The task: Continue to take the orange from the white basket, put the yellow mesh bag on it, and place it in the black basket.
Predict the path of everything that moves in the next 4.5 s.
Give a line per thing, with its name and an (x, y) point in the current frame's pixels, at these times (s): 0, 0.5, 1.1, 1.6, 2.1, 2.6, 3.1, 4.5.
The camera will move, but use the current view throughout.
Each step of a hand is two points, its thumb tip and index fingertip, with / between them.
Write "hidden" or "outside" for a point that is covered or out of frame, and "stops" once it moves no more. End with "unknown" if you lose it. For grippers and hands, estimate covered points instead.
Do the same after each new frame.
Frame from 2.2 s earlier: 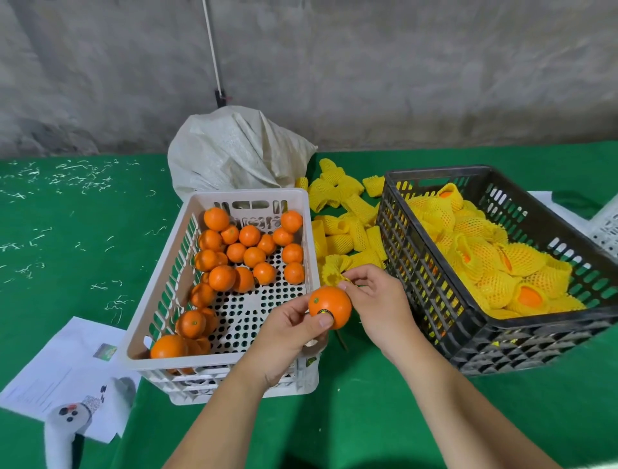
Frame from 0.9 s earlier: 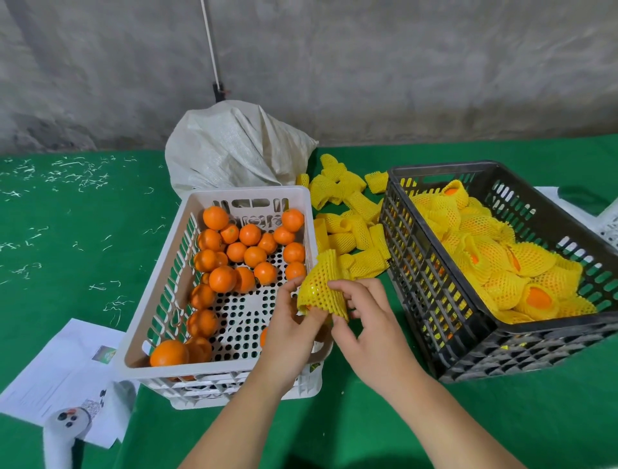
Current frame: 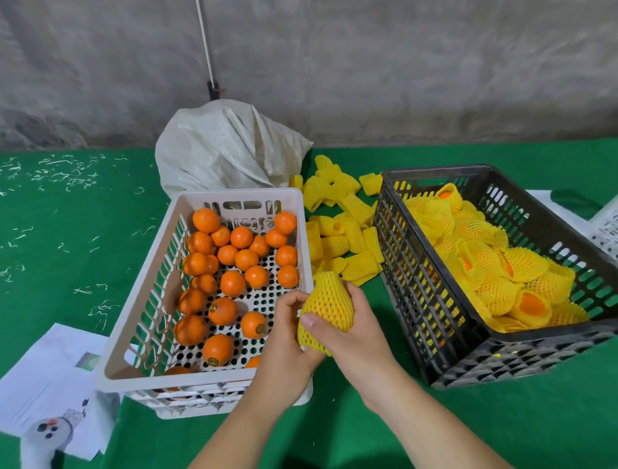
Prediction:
orange: (325, 317) (458, 230) (469, 230) stops
yellow mesh sleeve: (326, 310) (457, 228) (471, 230) stops
orange: (255, 364) (255, 364) (279, 318) (281, 302) (309, 276) (341, 313) (329, 306) (331, 293)
yellow mesh sleeve: (333, 267) (333, 267) (333, 267) (333, 272) (345, 241) (361, 269) (346, 268) (343, 281)
right hand: (303, 320)/(326, 280) (442, 230)/(496, 207) (351, 313)/(350, 293) (341, 303)/(338, 292) (337, 271)/(333, 243) (355, 281)/(354, 259) (348, 295)/(342, 269) (355, 307)/(354, 283)

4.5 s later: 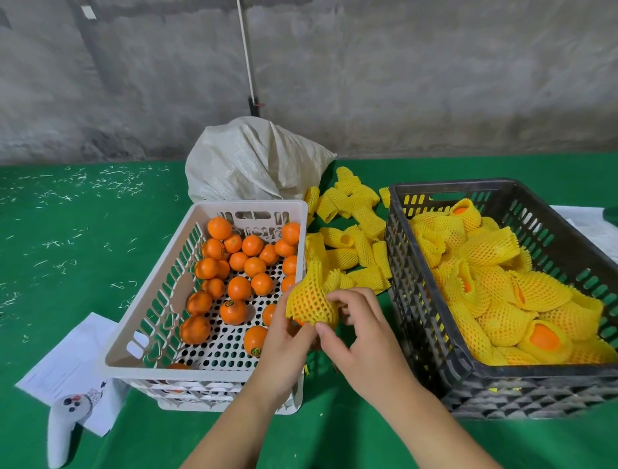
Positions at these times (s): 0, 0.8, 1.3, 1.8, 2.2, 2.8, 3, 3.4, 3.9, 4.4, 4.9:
orange: (311, 306) (304, 301) (349, 308) (486, 313) (496, 338) stops
yellow mesh sleeve: (313, 295) (304, 297) (349, 302) (478, 305) (498, 337) stops
orange: (256, 340) (256, 340) (256, 340) (256, 340) (256, 340) (262, 318) (264, 310) (269, 292) (282, 308) (262, 314) (256, 325)
yellow mesh sleeve: hidden hidden hidden (333, 287) (333, 287) (333, 287) (333, 287) (333, 287) (311, 289) (287, 291) (288, 296)
left hand: (320, 319)/(308, 281) (313, 320)/(299, 299) (337, 332)/(331, 290) (322, 319)/(323, 302) (289, 281)/(294, 277) (278, 325)/(283, 314) (279, 333)/(279, 297) (262, 283)/(263, 278) (273, 287)/(292, 289) (255, 298)/(278, 295) (254, 293)/(284, 304)
right hand: (321, 322)/(326, 297) (324, 317)/(336, 287) (336, 299)/(361, 272) (452, 295)/(473, 273) (362, 297)/(371, 273) (341, 329)/(338, 311) (339, 326)/(332, 315) (329, 299)/(334, 283) (305, 293)/(311, 286) (299, 305)/(291, 300) (293, 307)/(288, 309)

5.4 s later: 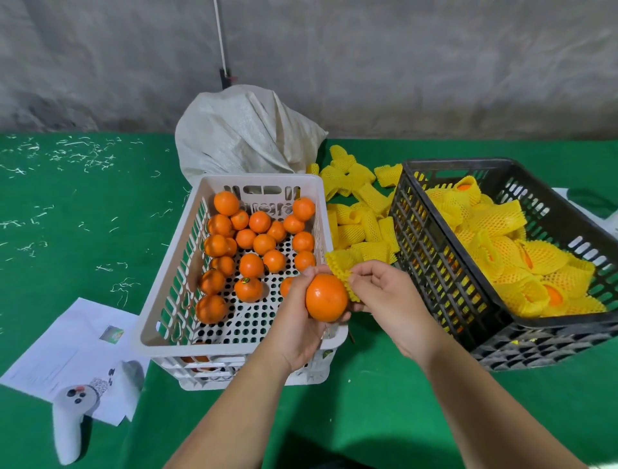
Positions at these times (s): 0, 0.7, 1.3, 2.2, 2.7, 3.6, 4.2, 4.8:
orange: (326, 297) (335, 307) (330, 293) (339, 286) (344, 287) (336, 277) stops
yellow mesh sleeve: (344, 268) (354, 260) (347, 264) (345, 253) (348, 264) (340, 268) stops
left hand: (319, 264)/(337, 269) (320, 271)/(343, 269) (313, 271)/(327, 262) (346, 296)/(334, 268) (358, 291)/(351, 263) (350, 285)/(328, 266) (355, 292)/(326, 260) (355, 295)/(332, 259)
right hand: (346, 278)/(343, 276) (374, 261)/(366, 256) (364, 284)/(353, 281) (364, 278)/(363, 262) (367, 281)/(365, 266) (363, 281)/(358, 265) (361, 293)/(368, 275) (365, 291)/(367, 269)

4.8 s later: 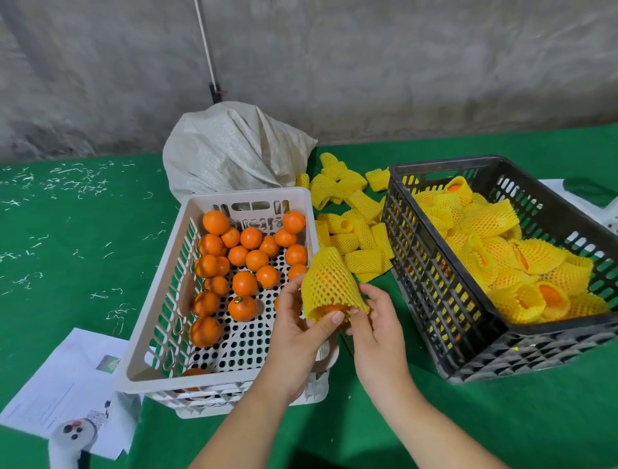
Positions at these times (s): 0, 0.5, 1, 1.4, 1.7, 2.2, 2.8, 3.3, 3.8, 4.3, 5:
orange: (330, 294) (340, 297) (388, 275) (479, 291) (548, 304) (548, 304) hidden hidden hidden hidden hidden
yellow mesh sleeve: (331, 284) (340, 291) (388, 270) (481, 290) (554, 305) (554, 305) hidden hidden hidden hidden hidden
orange: (278, 305) (278, 305) (278, 305) (278, 305) (278, 305) (278, 305) (288, 308) (290, 274) (339, 335) (335, 285) (352, 262)
yellow mesh sleeve: (364, 261) (364, 261) (364, 261) (364, 261) (364, 261) (364, 261) (359, 253) (329, 267) (357, 274) (362, 241) (362, 251)
left hand: (341, 315)/(317, 278) (344, 322)/(322, 280) (350, 317)/(337, 284) (344, 309)/(335, 284) (334, 308)/(335, 291) (308, 282)/(310, 273) (291, 317)/(284, 288) (310, 281)/(288, 251) (350, 353)/(353, 315) (326, 312)/(313, 249) (389, 283)/(355, 243)
right hand: (353, 308)/(353, 285) (338, 304)/(357, 272) (372, 287)/(409, 245) (472, 263)/(525, 232) (438, 269)/(458, 232) (363, 304)/(360, 282) (354, 272)/(357, 255) (338, 280)/(339, 243) (347, 294)/(356, 278) (379, 290)/(365, 268) (416, 278)/(396, 264)

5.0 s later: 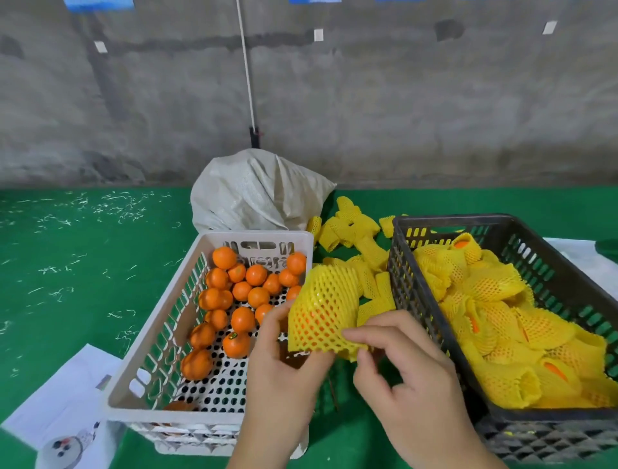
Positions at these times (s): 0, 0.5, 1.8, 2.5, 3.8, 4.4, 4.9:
orange: (319, 318) (321, 319) (463, 288) stops
yellow mesh sleeve: (325, 309) (325, 317) (463, 287) stops
orange: (265, 314) (265, 314) (265, 314) (269, 323) (299, 355) (299, 343) (300, 344)
yellow mesh sleeve: hidden hidden (328, 316) (322, 311) (305, 318) (303, 318) (302, 332)
left hand: (339, 347)/(316, 303) (348, 351)/(315, 294) (289, 313)/(294, 302) (274, 323)/(263, 307) (297, 346)/(284, 332) (306, 357)/(283, 321) (301, 363)/(288, 320)
right hand: (362, 346)/(346, 330) (359, 347)/(352, 313) (341, 356)/(333, 342) (325, 305)/(323, 296) (322, 342)/(318, 330) (323, 341)/(318, 332) (311, 361)/(309, 350)

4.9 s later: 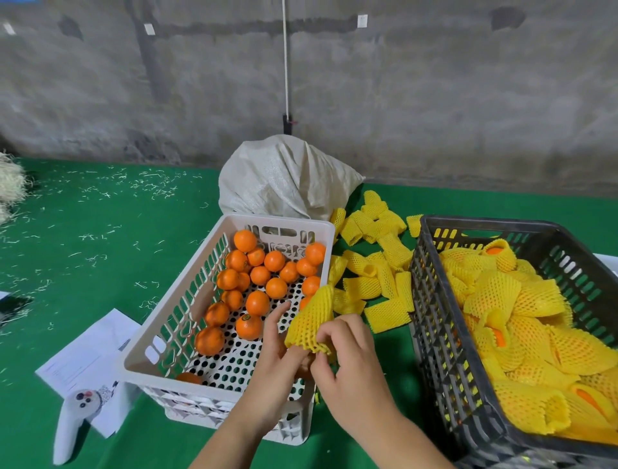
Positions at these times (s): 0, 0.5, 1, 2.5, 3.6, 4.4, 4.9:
orange: (309, 334) (309, 339) (310, 338) (533, 365) stops
yellow mesh sleeve: (312, 322) (309, 323) (310, 335) (532, 365) stops
orange: (249, 326) (249, 326) (249, 326) (249, 326) (251, 333) (252, 330) (259, 356)
yellow mesh sleeve: (388, 314) (388, 314) (388, 314) (388, 314) (359, 303) (295, 317) (303, 311)
left hand: (308, 353)/(300, 308) (317, 350)/(310, 326) (323, 357)/(297, 319) (333, 324)/(340, 316) (248, 344)/(253, 316) (266, 324)/(272, 308) (269, 343)/(297, 339)
right hand: (319, 352)/(318, 341) (339, 338)/(330, 318) (304, 374)/(326, 302) (369, 347)/(374, 305) (358, 308)/(355, 314) (290, 332)/(294, 318) (285, 338)/(293, 333)

